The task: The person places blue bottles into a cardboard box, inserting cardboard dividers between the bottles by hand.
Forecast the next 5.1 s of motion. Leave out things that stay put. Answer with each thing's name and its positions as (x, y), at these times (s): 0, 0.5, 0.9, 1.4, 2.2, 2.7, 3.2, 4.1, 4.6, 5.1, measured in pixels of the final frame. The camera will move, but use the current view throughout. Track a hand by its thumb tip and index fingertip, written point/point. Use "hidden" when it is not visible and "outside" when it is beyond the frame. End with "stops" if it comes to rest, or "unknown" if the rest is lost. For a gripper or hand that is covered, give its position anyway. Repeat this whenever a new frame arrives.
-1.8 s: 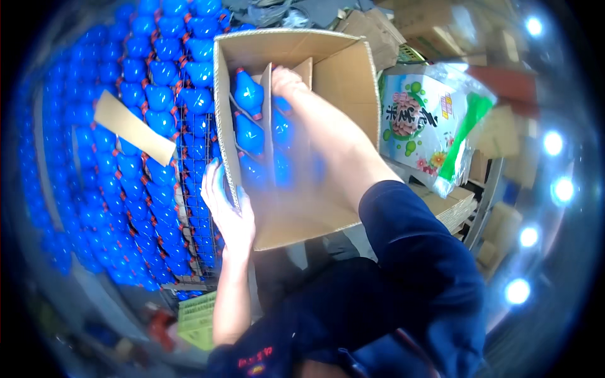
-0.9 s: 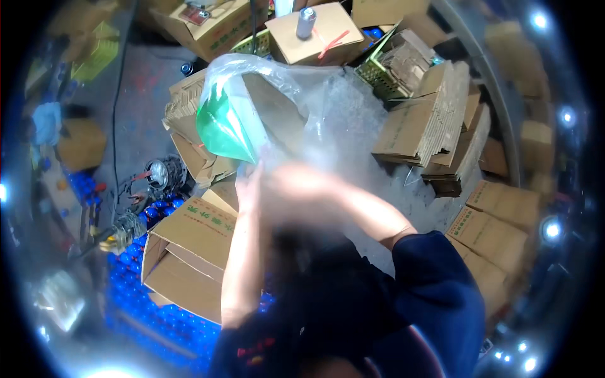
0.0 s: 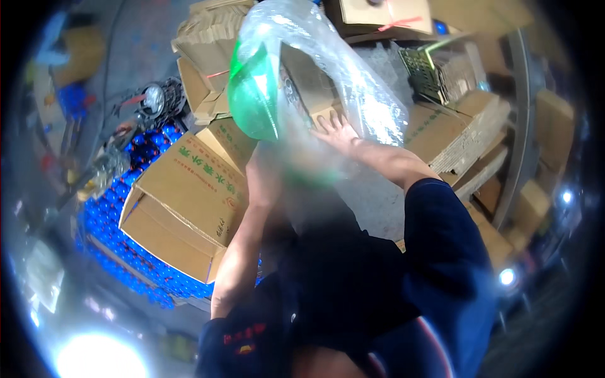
printed plastic sack with green stripe: (302, 90) (303, 105) stops
stack of small cardboard dividers: hidden (335, 119) (184, 278) (191, 268) (183, 282) (171, 284) (179, 255) (166, 288) (178, 254) (178, 251)
blue bottle with red rims: hidden hidden hidden hidden hidden hidden hidden (144, 287) (176, 254) (172, 170)
small cardboard divider: hidden hidden hidden hidden hidden (176, 190) (210, 150) hidden hidden hidden
left hand: (281, 150)/(275, 143) (259, 185)/(242, 165) (229, 302)/(185, 300) (200, 269)/(187, 280) (184, 289)/(183, 278) (169, 293)/(163, 271) (167, 252)/(171, 245) (158, 265)/(164, 257) (163, 238)/(172, 234) (164, 246)/(156, 247)
right hand: (333, 137)/(314, 128) (341, 137)/(333, 96) (200, 296)/(175, 261) (198, 272)/(191, 260) (169, 271)/(167, 260) (183, 198)/(178, 185) (201, 159)/(205, 145) (153, 253)/(150, 251) (184, 229)/(186, 221) (180, 160)/(181, 149)

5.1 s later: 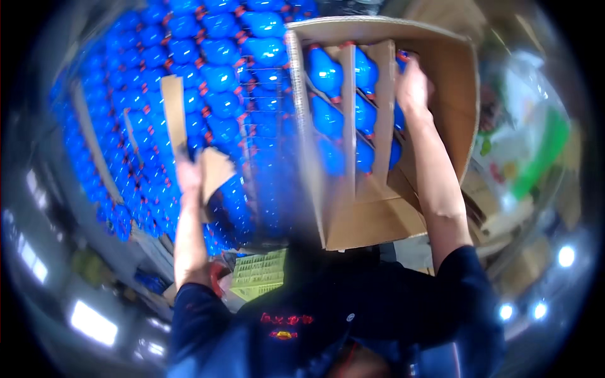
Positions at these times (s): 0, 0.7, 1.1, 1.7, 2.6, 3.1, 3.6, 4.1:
stack of small cardboard dividers: (216, 172) (195, 183) (254, 294) (293, 290) (334, 157) (309, 206) (363, 195) (405, 289)
long cardboard strip: (174, 113) (159, 129) (232, 160) (286, 161) (329, 104) stops
long cardboard strip: hidden (158, 129) (212, 156) (280, 155) (365, 97) stops
long cardboard strip: hidden hidden hidden hidden hidden (457, 33) (502, 30) (497, 191)
long cardboard strip: hidden hidden hidden hidden hidden hidden (477, 32) (432, 145)
blue bottle with red rims: (403, 64) (406, 72) (408, 78) stops
left hand: (200, 153)/(179, 149) (180, 165)/(170, 155) (264, 252)/(263, 236) (324, 252)/(320, 234) (338, 133)/(351, 132) (312, 185)/(304, 170) (357, 140)/(361, 145) (453, 252)/(452, 239)
right hand: (395, 64)/(407, 57) (382, 55)/(385, 48) (333, 225)/(331, 202) (349, 219)/(351, 194) (484, 134)/(482, 116) (462, 27)/(464, 34) (515, 37)/(517, 44) (475, 276)/(480, 270)

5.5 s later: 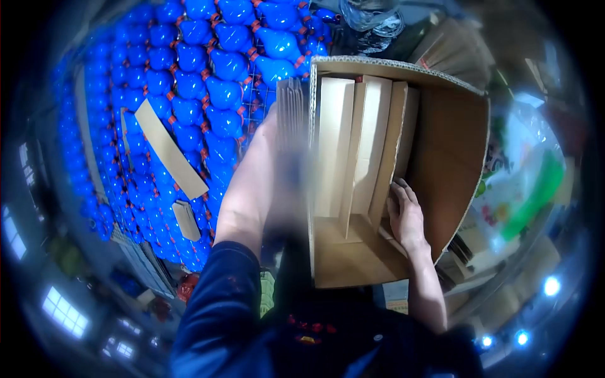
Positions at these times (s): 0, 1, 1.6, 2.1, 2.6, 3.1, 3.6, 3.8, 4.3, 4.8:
stack of small cardboard dividers: (291, 118) hidden (200, 271) (266, 345) (280, 53) (207, 168) (288, 280) (310, 309) (275, 287) (256, 226)
blue bottle with red rims: hidden (376, 193) (341, 199) (336, 205) (330, 211) stops
blue bottle with red rims: hidden hidden (209, 196) (307, 248) (357, 199) (366, 208) stops
blue bottle with red rims: hidden hidden hidden hidden hidden (238, 75) (395, 253) (408, 206) (410, 215) (410, 215)
left hand: (275, 96)/(285, 95) (272, 49)/(283, 53) (203, 219)/(219, 231) (286, 296)/(282, 294) (293, 35)/(302, 48) (202, 125)/(233, 122) (269, 244)/(301, 244) (303, 292)/(310, 269) (277, 309)/(286, 264) (250, 242)/(265, 196)
right hand: (395, 200)/(394, 185) (403, 173)/(384, 171) (337, 175)/(343, 167) (361, 197)/(334, 195) (356, 195)/(367, 187) (348, 200)/(368, 167) (380, 286)/(427, 245) (396, 234)/(421, 204) (371, 231)/(379, 213) (326, 177)/(328, 165)

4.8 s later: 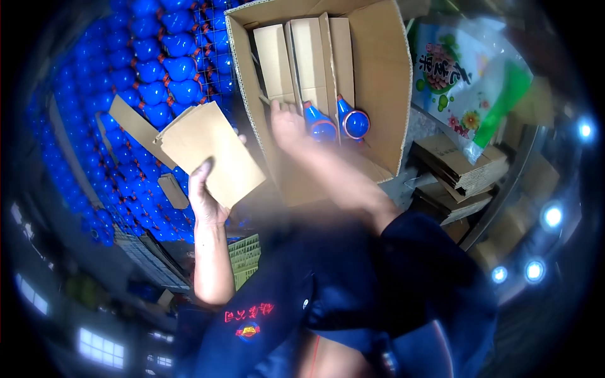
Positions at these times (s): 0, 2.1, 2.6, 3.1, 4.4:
stack of small cardboard dividers: (212, 154) (178, 156) outside (121, 75) (225, 101)
blue bottle with red rims: hidden (221, 56) (338, 119) (326, 107) hidden
blue bottle with red rims: hidden hidden hidden (127, 9) (208, 74)
left hand: (206, 163)/(216, 132) (190, 92)/(189, 78) outside (126, 32)/(147, 24) (224, 78)/(195, 80)
right hand: (276, 114)/(275, 103) (303, 46)/(282, 41) (373, 94)/(336, 93) (366, 84)/(334, 81) (268, 86)/(271, 80)

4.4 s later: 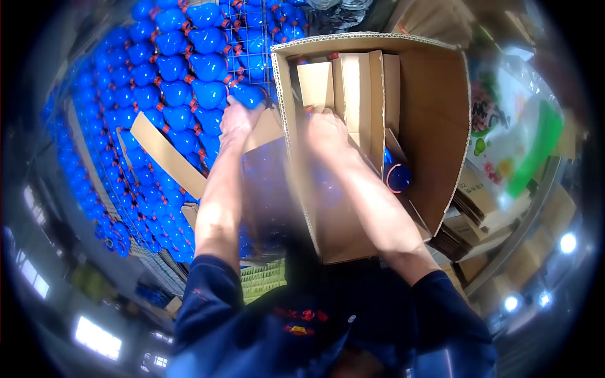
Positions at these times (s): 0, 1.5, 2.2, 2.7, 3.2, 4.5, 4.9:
stack of small cardboard dividers: (263, 130) (234, 47) (206, 206) (316, 271) (308, 281) (273, 248) (282, 182)
blue bottle with red rims: (246, 96) (351, 123) hidden hidden hidden (361, 138) (361, 138)
blue bottle with red rims: hidden hidden (228, 83) (380, 193) (363, 204) (389, 129) (403, 133)
left hand: (264, 105)/(231, 101) (226, 30)/(240, 25) (202, 138)/(224, 158) (307, 239)/(327, 243) (287, 252)/(307, 253) (259, 251)/(287, 228) (299, 193)/(279, 159)
right hand: (314, 123)/(317, 116) (346, 122)/(352, 116) (355, 108)/(355, 96) (423, 148)/(375, 146) (412, 140)/(340, 149) (383, 102)/(385, 104) (343, 173)/(337, 161)

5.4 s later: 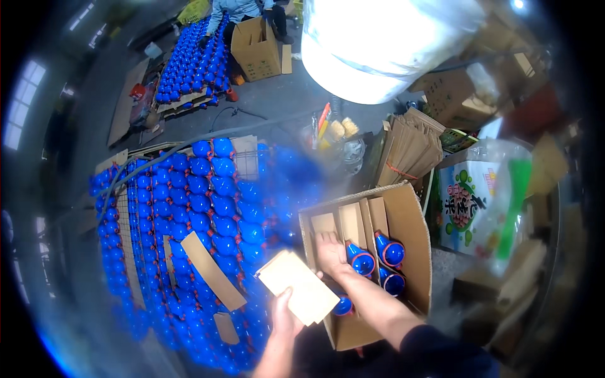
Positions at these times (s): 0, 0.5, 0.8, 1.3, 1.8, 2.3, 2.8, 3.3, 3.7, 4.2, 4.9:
stack of small cardboard dividers: (298, 287) (294, 286) (303, 283) (260, 273) (276, 226) (273, 241) (270, 258) (250, 234) (267, 311) (278, 326) (306, 339)
blue bottle with red rims: hidden hidden hidden hidden hidden hidden (353, 265) (357, 267) (366, 255) (322, 233) (342, 242)
blue bottle with red rims: hidden hidden hidden hidden hidden hidden (251, 209) (252, 214) (260, 258) (271, 272) (339, 284)
small cardboard divider: hidden (364, 231) (360, 238) (355, 238) stops
small cardboard divider: hidden hidden hidden (379, 217) (382, 237) (363, 228) stops
left hand: (290, 288)/(299, 272) (305, 285)/(301, 272) (294, 285)/(309, 268) (248, 271)/(263, 255) (263, 218)/(270, 215) (258, 202)/(262, 198) (266, 239)/(278, 235) (247, 219)/(256, 218) (264, 281)/(279, 288) (287, 298)/(292, 297) (322, 312)/(312, 318)
right hand: (320, 248)/(318, 239) (362, 245)/(365, 231) (352, 243)/(353, 231) (392, 227)/(390, 216) (387, 247)/(391, 237) (383, 238)/(390, 220) (374, 230)/(339, 240) (376, 242)/(358, 246) (371, 235)/(364, 229) (316, 221)/(322, 214) (342, 271)/(333, 256)

